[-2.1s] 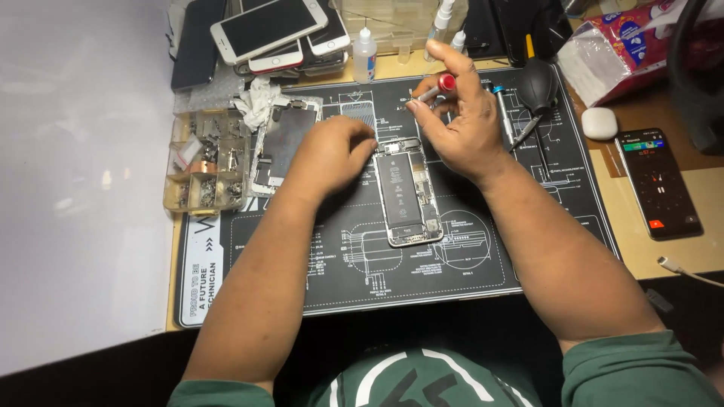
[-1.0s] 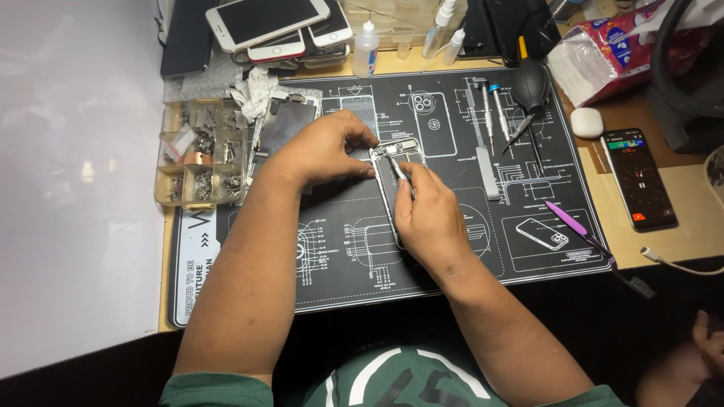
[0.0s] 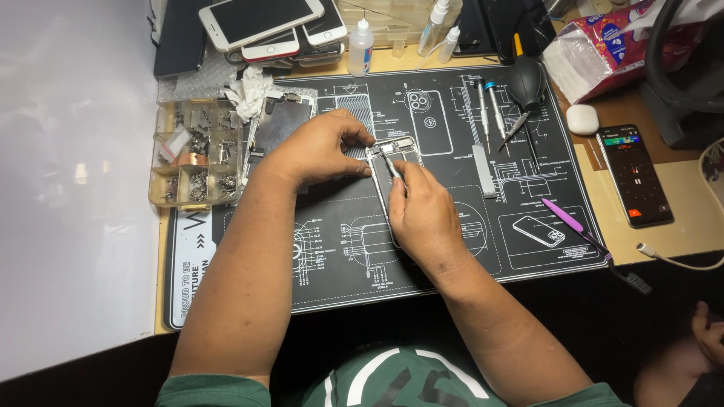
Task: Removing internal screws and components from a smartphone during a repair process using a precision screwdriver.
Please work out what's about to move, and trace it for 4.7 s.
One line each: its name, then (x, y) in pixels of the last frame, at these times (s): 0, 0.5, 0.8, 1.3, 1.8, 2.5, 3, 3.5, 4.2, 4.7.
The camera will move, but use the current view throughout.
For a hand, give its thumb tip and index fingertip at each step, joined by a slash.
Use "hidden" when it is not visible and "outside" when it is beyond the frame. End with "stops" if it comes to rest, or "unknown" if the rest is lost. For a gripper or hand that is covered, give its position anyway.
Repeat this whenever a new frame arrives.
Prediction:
opened smartphone with exposed battery: (400, 190) (400, 189) (400, 190) (400, 190) (399, 189) (402, 189) (402, 190) (402, 189) (406, 187) (415, 183)
left hand: (372, 172)/(372, 144) (371, 172)/(372, 145) (372, 171)/(373, 145) (372, 172)/(372, 144) (371, 170)/(371, 145) (371, 154)/(370, 143) (371, 150)/(373, 145) (366, 150)/(370, 145) (366, 153)/(368, 149) (374, 154)/(368, 153)
right hand: (400, 180)/(395, 166) (387, 172)/(401, 179) (384, 173)/(404, 178) (387, 174)/(407, 172) (394, 171)/(403, 183) (398, 179)/(403, 176) (398, 176)/(401, 175) (398, 175)/(401, 172) (389, 173)/(393, 179) (398, 166)/(412, 177)

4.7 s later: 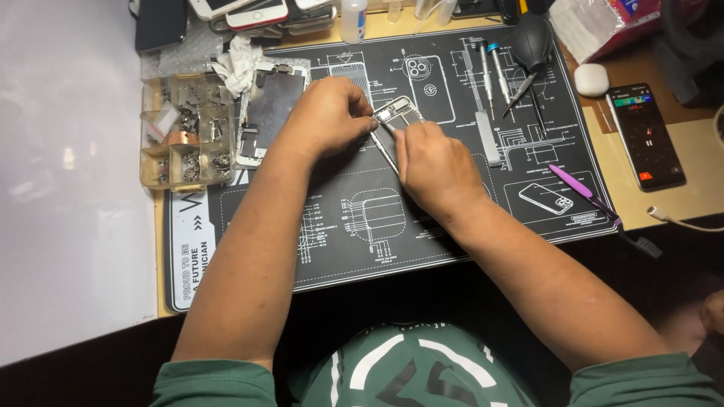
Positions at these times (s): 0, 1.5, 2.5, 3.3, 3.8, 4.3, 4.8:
red-capped precision screwdriver: (395, 132) (391, 136) (488, 158) (449, 180) (444, 179) (437, 183) (437, 186)
right hand: (398, 136)/(414, 148) (384, 139)/(405, 142) (481, 164)/(486, 167) (412, 209)/(474, 169) (403, 212)/(482, 188) (393, 217)/(476, 190) (392, 218)/(475, 193)

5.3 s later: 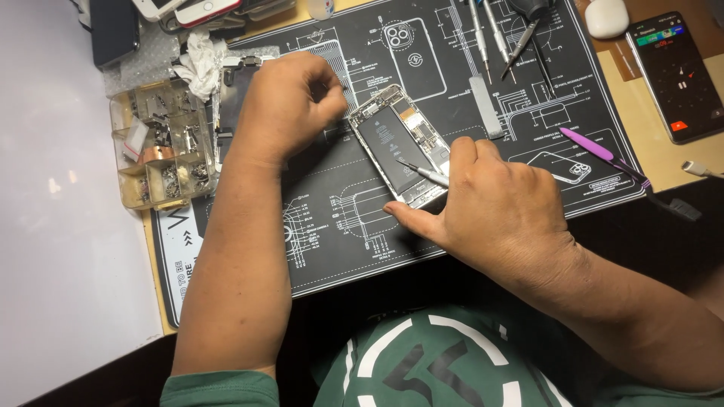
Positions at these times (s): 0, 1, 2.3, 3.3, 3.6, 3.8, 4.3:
red-capped precision screwdriver: (433, 176) (441, 130) (394, 24) (436, 26) (416, 42) (407, 34) (393, 41)
left hand: (332, 95)/(335, 99) (340, 81)/(331, 74) (346, 65)/(343, 61) stops
right hand: (389, 212)/(472, 179) (440, 140)/(442, 130) (387, 30)/(397, 30) (415, 33)/(411, 38) (397, 47)/(393, 50) (393, 42)/(379, 34) (384, 49)/(368, 47)

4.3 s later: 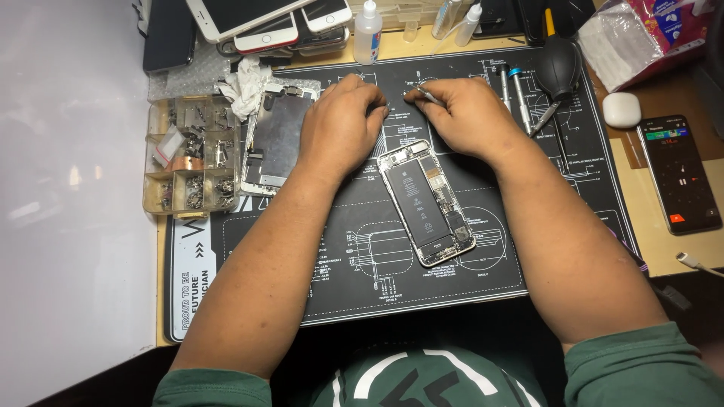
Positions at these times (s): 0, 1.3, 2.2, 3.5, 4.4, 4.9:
red-capped precision screwdriver: (431, 97) (482, 82) (515, 88) (409, 117) (388, 131) (398, 127)
left hand: (383, 110)/(380, 106) (374, 100)/(344, 120) (378, 179)/(383, 149) (385, 184)/(380, 152) (386, 185)/(382, 153) (379, 183)/(378, 152)
right hand: (422, 103)/(406, 98) (472, 93)/(478, 85) (543, 46)/(517, 43) (397, 138)/(404, 68) (388, 135)/(366, 93) (384, 142)/(383, 93)

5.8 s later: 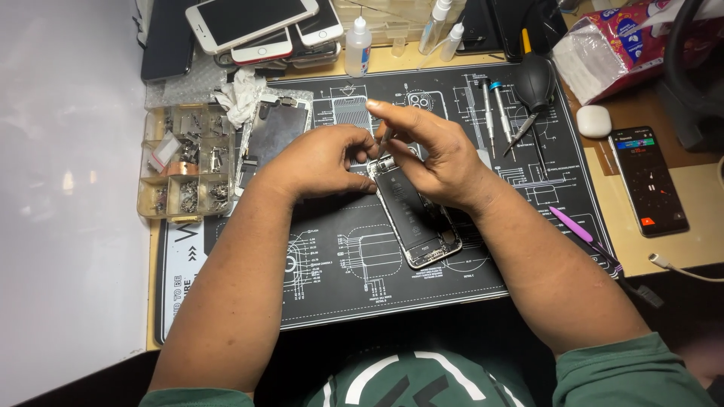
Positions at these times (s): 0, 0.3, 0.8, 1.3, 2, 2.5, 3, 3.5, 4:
red-capped precision screwdriver: (385, 136) (387, 133) (411, 113) (412, 109) (450, 85) (468, 76) (472, 76) (494, 85) (446, 123)
left hand: (375, 190)/(372, 161) (375, 190)/(371, 159) (367, 157)/(371, 150) (375, 153)/(373, 153) (359, 129)/(359, 127) (350, 120)/(354, 116) (364, 125)/(353, 127) (360, 102)/(346, 104) (361, 94)/(351, 99)
right hand: (389, 142)/(372, 103) (391, 143)/(380, 88) (407, 129)/(420, 64) (406, 124)/(422, 60) (438, 97)/(471, 33) (453, 88)/(494, 22) (456, 88)/(495, 21) (459, 97)/(486, 29) (424, 134)/(419, 79)

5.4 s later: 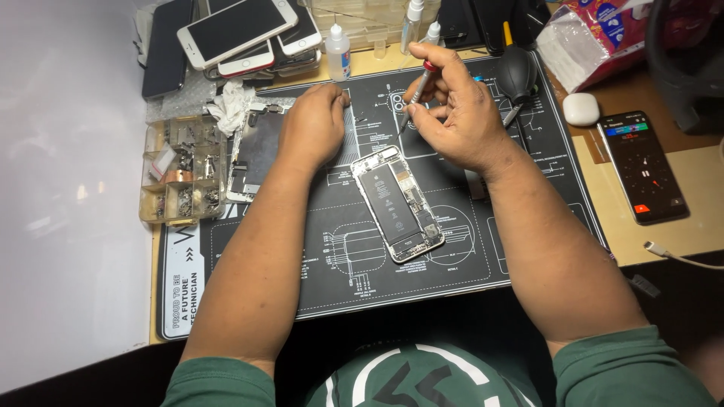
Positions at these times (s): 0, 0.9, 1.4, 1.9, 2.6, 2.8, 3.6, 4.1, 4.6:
red-capped precision screwdriver: (416, 96) (457, 116) (454, 141) (430, 136) stops
green-capped precision screwdriver: (510, 116) (510, 116) (510, 116) (510, 116) (552, 97) (564, 83) (397, 98) (367, 121) (359, 130)
left hand: (337, 101)/(345, 104) (369, 144)/(343, 147) (362, 148)/(347, 151) (353, 147)/(339, 152) (353, 159)/(340, 160) (354, 159)/(341, 161) (343, 186)/(332, 170) (350, 188)/(334, 170) (349, 189)/(334, 170)
right hand: (412, 109)/(412, 48) (457, 124)/(442, 82) (453, 134)/(445, 100) (544, 96)/(544, 100) (540, 95)/(546, 112) (559, 91)/(554, 105) (389, 125)/(437, 24) (363, 149)/(366, 78) (359, 155)/(356, 87)

